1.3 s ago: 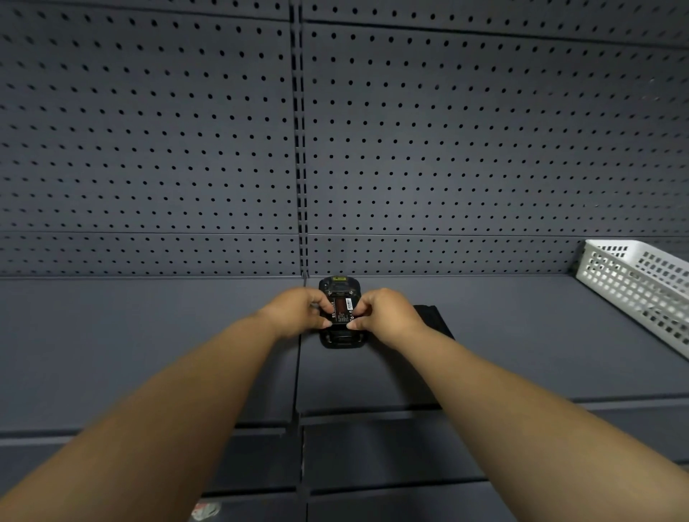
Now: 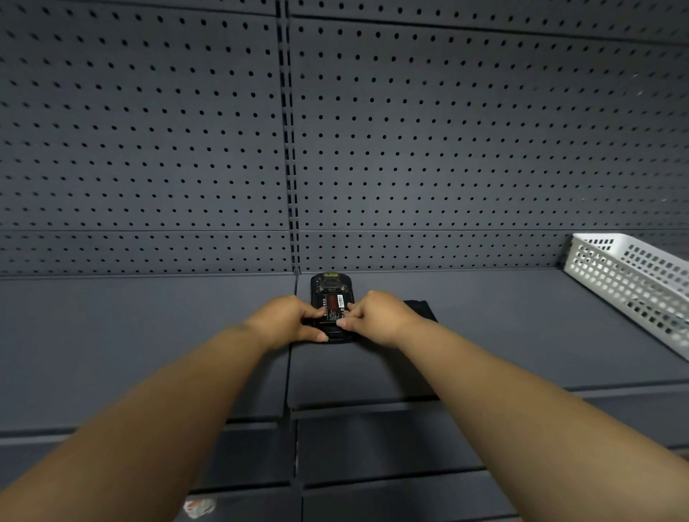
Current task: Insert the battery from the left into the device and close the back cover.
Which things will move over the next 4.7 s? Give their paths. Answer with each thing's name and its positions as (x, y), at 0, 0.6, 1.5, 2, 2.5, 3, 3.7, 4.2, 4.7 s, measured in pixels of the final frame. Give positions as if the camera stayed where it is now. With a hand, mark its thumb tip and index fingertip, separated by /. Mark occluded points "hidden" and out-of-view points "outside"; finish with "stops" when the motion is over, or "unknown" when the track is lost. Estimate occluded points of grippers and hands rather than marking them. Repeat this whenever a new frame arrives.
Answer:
black plastic back cover: (421, 312) (416, 318) (371, 281) (334, 293) (333, 303) (334, 310) stops
left hand: (325, 339)/(324, 315) (329, 316)/(320, 328) (323, 314)/(320, 296) (322, 335)/(321, 271) (324, 337)/(337, 289) (322, 339)/(335, 298) (321, 341)/(335, 301) (321, 341)/(335, 300) (326, 321)/(324, 278)
right hand: (339, 320)/(346, 326) (403, 337)/(411, 307) (376, 258)/(371, 255) (334, 267)/(329, 265) (338, 295)/(335, 281) (331, 302)/(327, 291) (334, 295)/(342, 279) (336, 296)/(345, 286) (336, 297)/(347, 290)

